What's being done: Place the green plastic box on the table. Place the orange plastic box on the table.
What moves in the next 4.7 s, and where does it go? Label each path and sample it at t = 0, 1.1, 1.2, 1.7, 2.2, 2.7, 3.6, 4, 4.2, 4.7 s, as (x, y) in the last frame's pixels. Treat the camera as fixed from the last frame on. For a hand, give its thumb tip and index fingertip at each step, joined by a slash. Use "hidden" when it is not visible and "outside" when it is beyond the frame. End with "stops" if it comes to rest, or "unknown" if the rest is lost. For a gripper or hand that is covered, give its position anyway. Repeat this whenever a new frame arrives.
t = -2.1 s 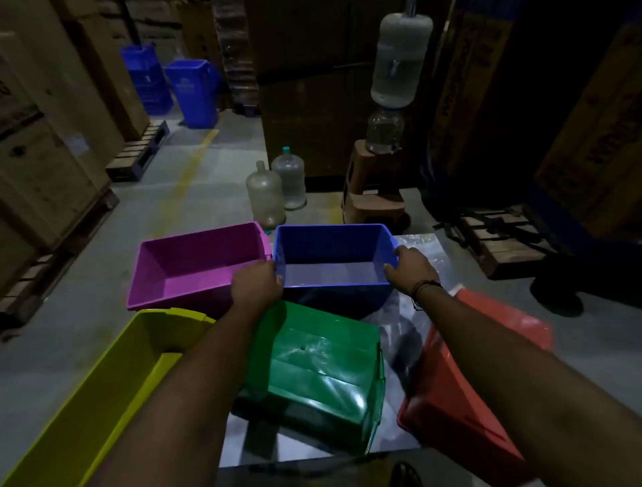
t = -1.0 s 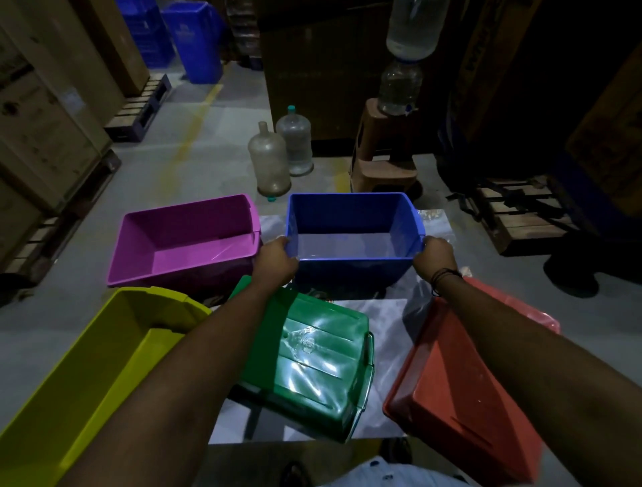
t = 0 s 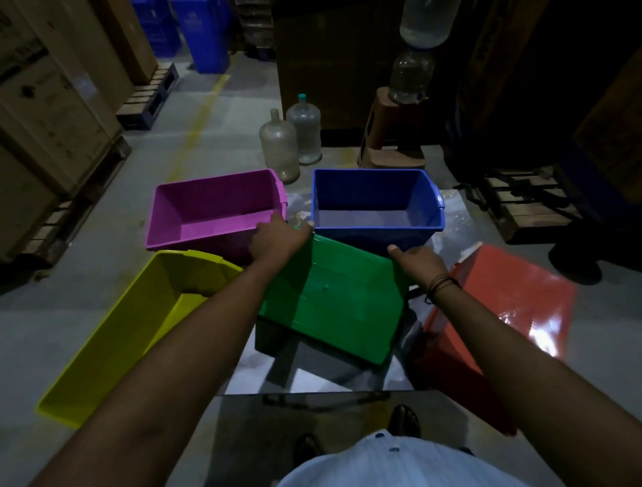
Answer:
green plastic box: (333, 296) (344, 286) (345, 287) (340, 292) stops
orange plastic box: (499, 326) (499, 326) (499, 326) (499, 326) (499, 326) (499, 326) (539, 292) (571, 240) (556, 244) (533, 295)
left hand: (314, 219)/(282, 224) (280, 229)/(285, 247) (281, 241)/(277, 253) (260, 289)/(252, 288) (315, 267)/(304, 270) (455, 297)/(438, 306) (491, 293)/(476, 296) (523, 214)/(501, 246) (511, 227)/(497, 251) (477, 228)/(475, 253)
right hand: (392, 245)/(398, 270) (422, 231)/(425, 252) (420, 249)/(427, 257) (417, 316)/(431, 304) (432, 299)/(442, 308) (491, 278)/(490, 275) (596, 228)/(581, 235) (625, 225)/(633, 230) (605, 249)/outside (606, 318)/(609, 303)

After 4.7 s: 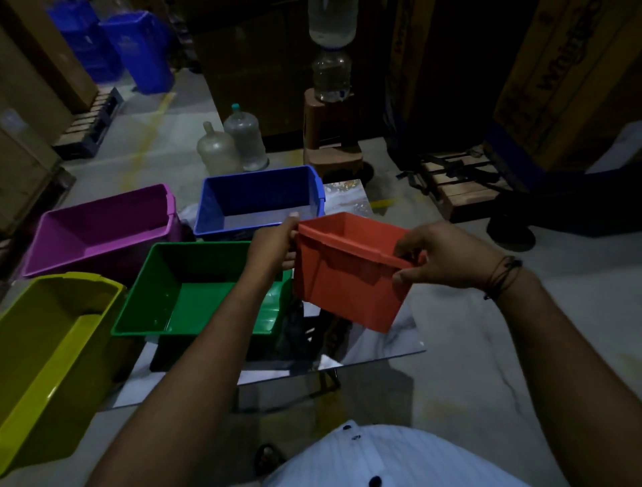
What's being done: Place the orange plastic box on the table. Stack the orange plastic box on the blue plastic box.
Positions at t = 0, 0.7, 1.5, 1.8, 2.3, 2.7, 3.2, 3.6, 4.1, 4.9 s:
blue plastic box: (260, 204) (260, 204) (260, 204) (265, 201) (309, 188) (311, 192) (312, 232) stops
orange plastic box: (353, 269) (360, 278) (359, 279) (359, 279) (359, 279) (359, 279) (359, 279) (359, 279) (361, 275) (290, 158)
left hand: (297, 214)/(300, 237) (281, 281)/(285, 282) (211, 229)/(207, 219) (228, 220)/(216, 213) (257, 202)/(258, 207) (258, 208)/(258, 209) (259, 209)/(260, 207) (315, 241)/(307, 250) (323, 251)/(318, 256) (254, 187)/(251, 190)
right hand: (394, 280)/(403, 266) (350, 332)/(364, 331) (285, 229)/(296, 214) (298, 213)/(309, 204) (343, 192)/(355, 192) (345, 195)/(353, 198) (348, 202)/(353, 193) (324, 250)/(327, 240) (328, 257)/(329, 238) (330, 209)/(377, 194)

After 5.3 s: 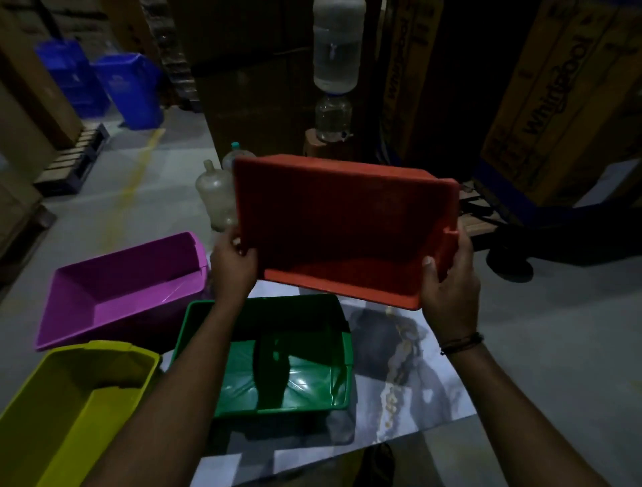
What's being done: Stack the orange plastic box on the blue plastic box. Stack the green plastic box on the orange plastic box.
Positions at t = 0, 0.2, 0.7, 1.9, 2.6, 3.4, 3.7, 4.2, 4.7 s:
orange plastic box: (346, 229) (329, 228) (344, 201) (350, 210) (348, 221) stops
left hand: (253, 250)/(240, 228) (246, 265)/(243, 246) (259, 201)/(258, 194) (303, 220)/(302, 216) (296, 233)/(291, 229) (291, 237)/(295, 238) (271, 252)/(269, 252) (213, 323)/(210, 312) (192, 335)/(193, 312)
right hand: (433, 258)/(461, 223) (425, 276)/(439, 239) (424, 208)/(438, 194) (408, 208)/(402, 202) (407, 222)/(400, 218) (401, 224)/(404, 213) (391, 247)/(399, 232) (326, 317)/(338, 298) (339, 330)/(348, 317)

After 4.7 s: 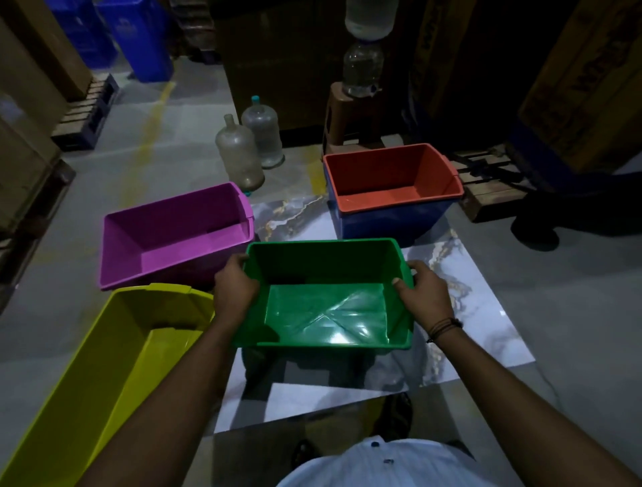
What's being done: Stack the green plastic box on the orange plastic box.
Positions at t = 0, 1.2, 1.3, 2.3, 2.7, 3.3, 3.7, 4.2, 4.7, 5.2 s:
green plastic box: (325, 295) (349, 276) (353, 271) (334, 269) (323, 283) (318, 271) (333, 264) (346, 198) (399, 151) (411, 146)
left hand: (249, 281)/(247, 259) (284, 254)/(275, 232) (301, 259)/(277, 236) (269, 233)/(271, 237) (231, 231)/(253, 230) (245, 238)/(247, 243) (261, 218)/(261, 224) (278, 169)/(275, 175) (355, 149)/(337, 159) (351, 151)/(345, 152)
right hand: (396, 280)/(403, 268) (411, 240)/(414, 235) (410, 240)/(416, 238) (373, 208)/(367, 235) (367, 231)/(361, 241) (359, 231)/(364, 239) (373, 223)/(380, 232) (437, 162)/(426, 175) (473, 180)/(486, 161) (485, 135)/(497, 125)

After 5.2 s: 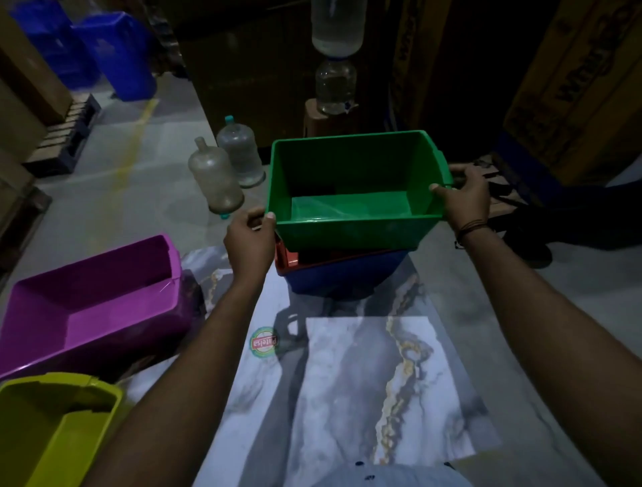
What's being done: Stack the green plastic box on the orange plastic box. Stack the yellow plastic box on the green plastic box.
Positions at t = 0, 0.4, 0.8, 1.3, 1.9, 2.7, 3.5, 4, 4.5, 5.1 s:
green plastic box: (356, 193) (344, 198) (345, 216) (342, 225) (341, 224) (349, 212) stops
yellow plastic box: (55, 430) (55, 430) (55, 430) (55, 430) (55, 430) (55, 430) outside (100, 469) (217, 386) (257, 364)
left hand: (271, 214)/(268, 212) (274, 225)/(271, 225) (274, 233)/(273, 236) (275, 250)/(276, 256) (275, 250)/(275, 257) (141, 331)/(150, 338) outside outside (99, 414)/(89, 395) (121, 357)/(127, 356)
right hand: (432, 186)/(446, 173) (421, 189)/(424, 173) (425, 199)/(427, 188) (413, 223)/(419, 215) (410, 224)/(418, 214) (245, 304)/(250, 286) (69, 421)/(76, 387) (132, 407)/(120, 369) (266, 345)/(275, 321) (325, 293)/(325, 298)

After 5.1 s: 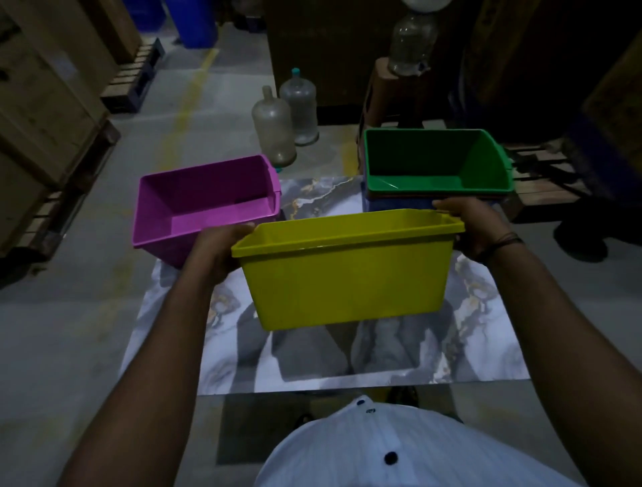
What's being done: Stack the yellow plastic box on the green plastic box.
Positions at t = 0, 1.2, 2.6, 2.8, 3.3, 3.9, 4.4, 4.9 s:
yellow plastic box: (348, 268) (372, 234) (438, 146) (432, 153) (429, 162) (434, 160) stops
left hand: (255, 232)/(258, 233) (289, 226)/(279, 203) (373, 146)/(382, 119) (376, 156)/(379, 135) (379, 177)/(374, 155) (376, 181)/(372, 159) (346, 181)/(333, 163) (248, 195)/(237, 184)
right hand: (433, 205)/(432, 210) (470, 224)/(482, 227) (527, 134)/(530, 128) (516, 148)/(514, 149) (505, 158)/(509, 152) (506, 159)/(510, 156) (441, 169)/(456, 152) (312, 195)/(314, 181)

